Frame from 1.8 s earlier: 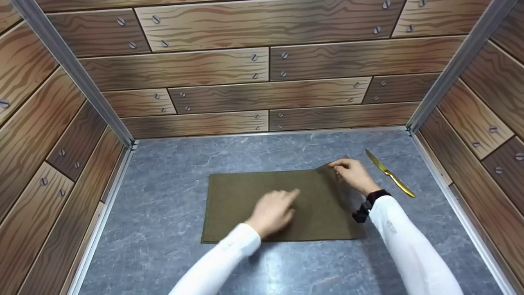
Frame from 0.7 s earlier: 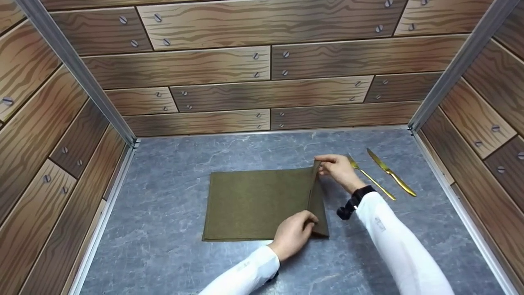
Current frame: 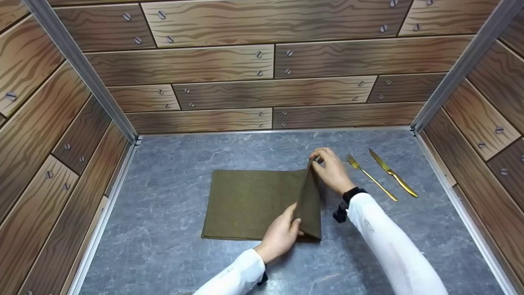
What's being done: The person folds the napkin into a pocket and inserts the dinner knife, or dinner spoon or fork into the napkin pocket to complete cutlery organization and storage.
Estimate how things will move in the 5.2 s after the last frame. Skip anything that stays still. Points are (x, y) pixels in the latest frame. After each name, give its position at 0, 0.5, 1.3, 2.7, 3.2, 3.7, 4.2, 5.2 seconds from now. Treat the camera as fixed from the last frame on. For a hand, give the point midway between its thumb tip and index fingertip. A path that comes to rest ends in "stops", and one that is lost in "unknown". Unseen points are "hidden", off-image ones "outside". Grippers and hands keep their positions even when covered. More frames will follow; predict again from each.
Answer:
olive green cloth napkin: (265, 204) (256, 203) (246, 204) (244, 204) (250, 204) (283, 201) (289, 202) (287, 204)
left hand: (306, 213) (276, 218) (229, 222) (217, 225) (224, 228) (258, 224) (266, 209) (274, 189)
right hand: (317, 164) (287, 160) (244, 165) (255, 179) (281, 186) (310, 181) (314, 187) (311, 186)

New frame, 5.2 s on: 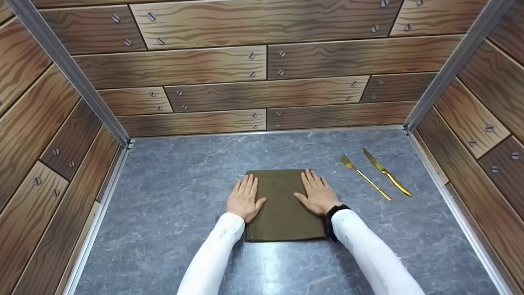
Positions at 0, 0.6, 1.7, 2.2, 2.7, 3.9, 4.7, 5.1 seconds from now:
left hand: (269, 191) (274, 193) (278, 210) (278, 210) unknown
right hand: (306, 186) (302, 189) (300, 211) (300, 211) unknown

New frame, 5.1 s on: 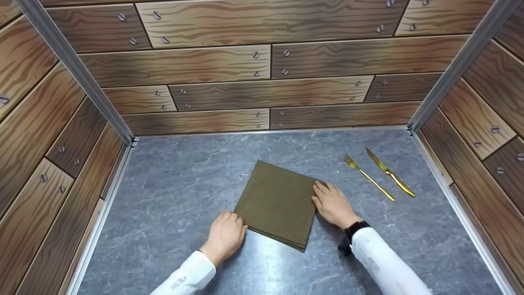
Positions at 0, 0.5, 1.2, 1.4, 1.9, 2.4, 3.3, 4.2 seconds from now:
left hand: (251, 226) (257, 235) (254, 235) (256, 234) (260, 234) (264, 236) (280, 233) (279, 229)
right hand: (320, 194) (313, 185) (313, 185) (314, 185) (316, 184) (318, 185) (324, 209) (325, 208)

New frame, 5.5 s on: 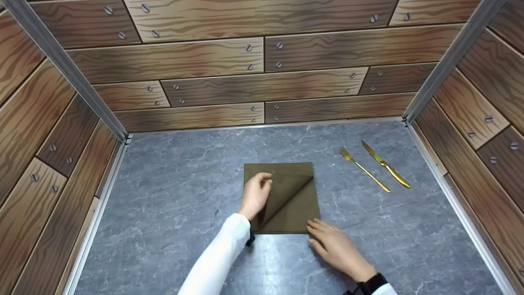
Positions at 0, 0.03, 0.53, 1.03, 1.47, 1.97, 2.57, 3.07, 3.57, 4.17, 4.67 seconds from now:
left hand: (279, 181) (278, 181) (262, 177) (260, 178) (258, 179) (257, 179) (256, 180) (280, 199) (276, 215) stops
right hand: (314, 234) (314, 235) (313, 237) (313, 237) (313, 237) (313, 237) (313, 237) (313, 237) (314, 234) (290, 207) (283, 204)

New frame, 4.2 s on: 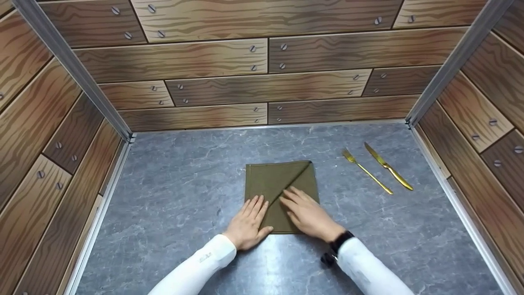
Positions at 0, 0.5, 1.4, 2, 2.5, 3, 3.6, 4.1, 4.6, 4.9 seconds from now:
right hand: (292, 207) (285, 204) (302, 185) (303, 181) (306, 177) stops

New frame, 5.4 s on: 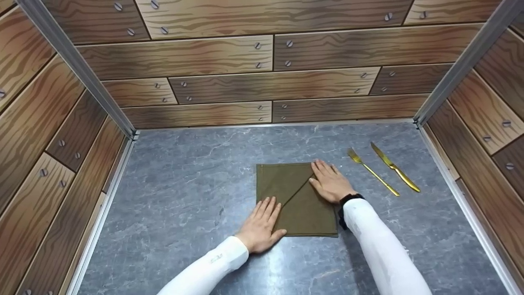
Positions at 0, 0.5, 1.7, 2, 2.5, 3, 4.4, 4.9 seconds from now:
olive green cloth napkin: (295, 199) (298, 199) (299, 200) (304, 203) (307, 205) (311, 206) (251, 201) (266, 203)
left hand: (290, 218) (278, 212) (278, 218) (282, 226) (287, 224) (293, 232) (287, 231) (307, 241)
right hand: (317, 175) (318, 174) (302, 188) (307, 189) (284, 180) (273, 183) (295, 169) (307, 171)

